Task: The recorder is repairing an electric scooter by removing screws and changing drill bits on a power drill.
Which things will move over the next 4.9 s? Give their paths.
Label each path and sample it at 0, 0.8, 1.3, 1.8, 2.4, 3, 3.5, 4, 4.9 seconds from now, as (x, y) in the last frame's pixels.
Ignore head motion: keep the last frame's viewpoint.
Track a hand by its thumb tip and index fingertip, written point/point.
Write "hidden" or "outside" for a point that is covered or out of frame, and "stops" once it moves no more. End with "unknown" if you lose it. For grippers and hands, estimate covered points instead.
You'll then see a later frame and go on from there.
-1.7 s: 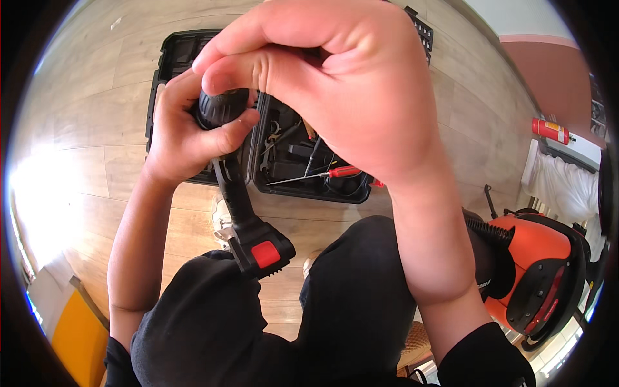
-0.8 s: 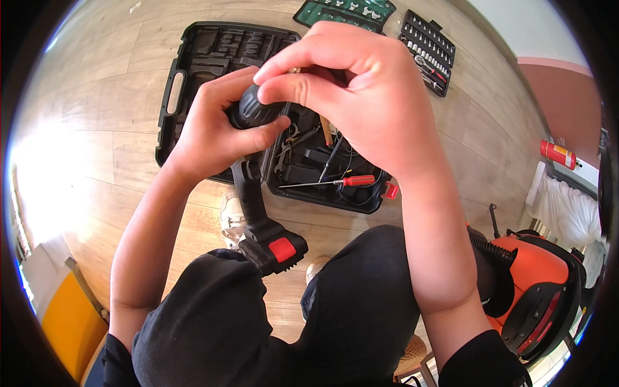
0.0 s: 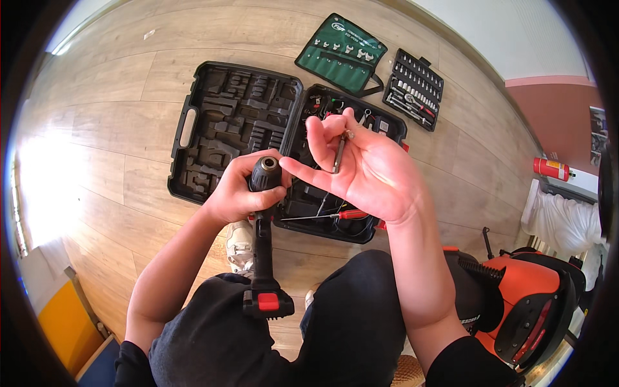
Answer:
black cordless drill: (264, 224) (269, 237) (273, 261) (257, 248) (262, 240) (282, 272) (272, 262) (271, 255) (280, 256)
long double-ended screwdriver bit: (340, 153) (336, 159) (338, 145) (356, 128) (372, 150) (297, 256) (286, 239) (276, 223) (265, 256)
left hand: (281, 196)/(282, 186) (293, 208)/(292, 192) (296, 237)/(294, 218) (246, 202)/(255, 197) (246, 172)/(256, 178) (304, 240)/(303, 222) (294, 228)/(284, 207) (286, 213)/(274, 195) (294, 219)/(277, 199)
right hand: (351, 107)/(349, 118) (351, 108)/(346, 128) (360, 102)/(315, 119) (353, 126)/(348, 125) (367, 147)/(366, 148) (314, 248)/(300, 244) (297, 245)/(277, 239) (310, 230)/(290, 216) (278, 247)/(266, 243)

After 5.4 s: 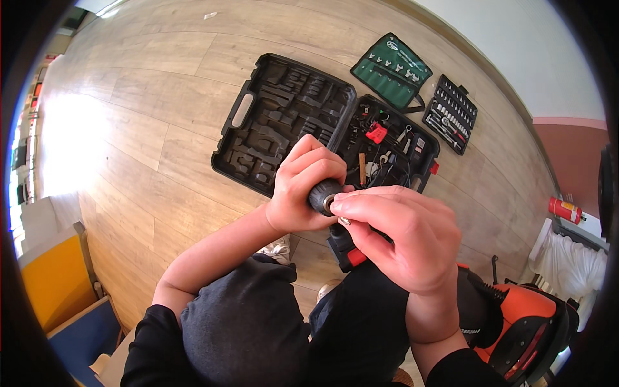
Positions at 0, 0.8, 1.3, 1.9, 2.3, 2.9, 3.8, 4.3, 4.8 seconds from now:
long double-ended screwdriver bit: (341, 218) (354, 199) (375, 172) (337, 200) hidden hidden hidden hidden hidden
left hand: (353, 192)/(341, 179) (345, 182)/(335, 174) (338, 180)/(330, 172) (342, 184)/(331, 175) (322, 197)/(311, 175) unknown
right hand: (351, 219)/(353, 204) (357, 202)/(366, 193) (377, 168)/(375, 156) (359, 210)/(354, 198) (319, 221)/(320, 213) (282, 204)/(288, 197) (276, 205)/(276, 190) (278, 197)/(281, 185) (279, 194)/(287, 189)

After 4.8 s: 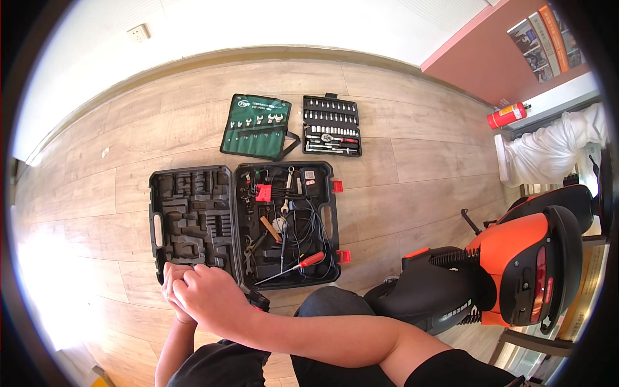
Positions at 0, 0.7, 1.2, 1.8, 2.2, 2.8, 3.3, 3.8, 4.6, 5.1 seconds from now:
black cordless drill: (251, 299) (252, 299) (255, 299) (225, 298) (224, 304) (243, 307) (232, 320) (244, 309) (234, 248) (208, 256)
left hand: (198, 275)/(193, 276) (191, 276)/(192, 278) (198, 275)/(195, 276) (210, 278)/(205, 276) (211, 282)/(205, 281) (239, 287)/(233, 282) (234, 306)/(229, 300) (245, 289)/(241, 283) (227, 223)/(224, 221) (189, 239)/(184, 240)
right hand: (187, 295)/(188, 291) (183, 290)/(183, 278) (185, 294)/(183, 277) (295, 220)/(294, 218) (298, 224)/(294, 221) (293, 226)/(285, 223) (211, 276)/(210, 286) (228, 266)/(228, 269) (337, 164)/(334, 162) (325, 105)/(323, 104)

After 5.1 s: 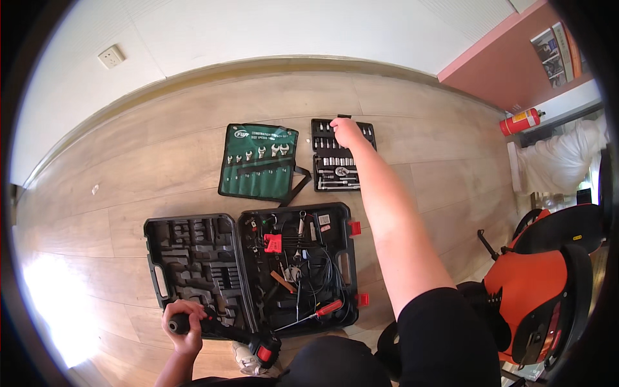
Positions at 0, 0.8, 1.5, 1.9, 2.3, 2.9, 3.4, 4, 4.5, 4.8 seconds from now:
black cordless drill: (221, 330) (220, 332) (257, 308) (251, 310) (240, 308) (235, 305) (233, 304) (232, 309) stops
short silver socket bit: hidden (330, 129) (229, 269) (232, 290) (227, 293) (231, 287) (237, 283) (249, 283) (260, 279) (261, 281)
left hand: (196, 314)/(191, 315) (199, 317)/(194, 317) (249, 284)/(240, 279) (252, 287)/(238, 279) (248, 290)/(231, 279) (242, 289)/(227, 279) (245, 290)/(228, 278) (251, 293)/(234, 279) stops
right hand: (332, 125)/(329, 123) (329, 126)/(334, 125) (236, 273)/(223, 254) (241, 292)/(233, 286) (239, 295)/(228, 291) (237, 290)/(231, 284) (243, 292)/(225, 272) (247, 297)/(244, 276) (247, 298)/(234, 277) (246, 301)/(252, 282)

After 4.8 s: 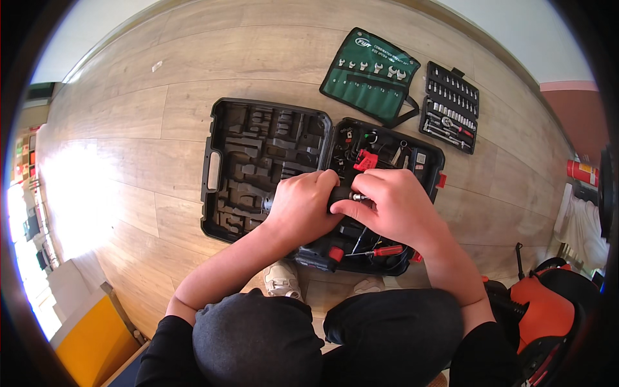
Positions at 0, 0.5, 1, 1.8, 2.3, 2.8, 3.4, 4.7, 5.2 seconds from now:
black cordless drill: (319, 221) (318, 221) (318, 223) (320, 223) (319, 223) (316, 232) (324, 245) (330, 228) (320, 233)
short silver socket bit: (359, 196) (362, 193) (366, 195) (363, 188) (357, 189) (352, 168) (338, 173) (314, 187) hidden
left hand: (339, 206)/(330, 186) (343, 207)/(332, 162) (348, 210)/(329, 162) (349, 206)/(329, 154) (345, 204)/(325, 154) (346, 208)/(322, 156) (339, 229)/(321, 151) (337, 207)/(315, 166) (327, 218)/(308, 179)
right hand: (343, 213)/(358, 193) (349, 214)/(352, 181) (345, 215)/(353, 184) (365, 204)/(363, 185) (360, 194)/(371, 186) (342, 203)/(338, 169) (324, 221)/(320, 183) (335, 216)/(342, 156) (334, 223)/(340, 194)

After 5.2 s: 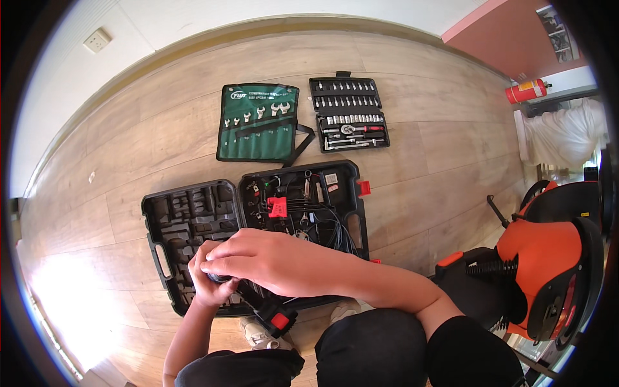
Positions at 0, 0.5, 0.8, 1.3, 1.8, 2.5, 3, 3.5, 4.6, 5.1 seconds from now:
black cordless drill: (246, 292) (248, 289) (252, 280) (214, 292) (208, 303) (225, 300) (238, 309) (240, 308) (240, 311) (241, 315)
left hand: (243, 278)/(220, 249) (253, 271)/(228, 249) (262, 264)/(240, 242) (197, 263)/(206, 255) (176, 274)/(198, 265) (210, 273)/(221, 264) (253, 290)/(233, 265) (256, 290)/(235, 265) (256, 299)/(236, 266) (255, 311)/(238, 270)
right hand: (233, 287)/(219, 265) (243, 274)/(233, 253) (261, 261)/(237, 238) (294, 251)/(292, 248) (298, 261)/(300, 260) (278, 247)/(274, 242) (247, 269)/(236, 269) (254, 268)/(242, 270) (251, 289)/(231, 274) (255, 302)/(232, 282)

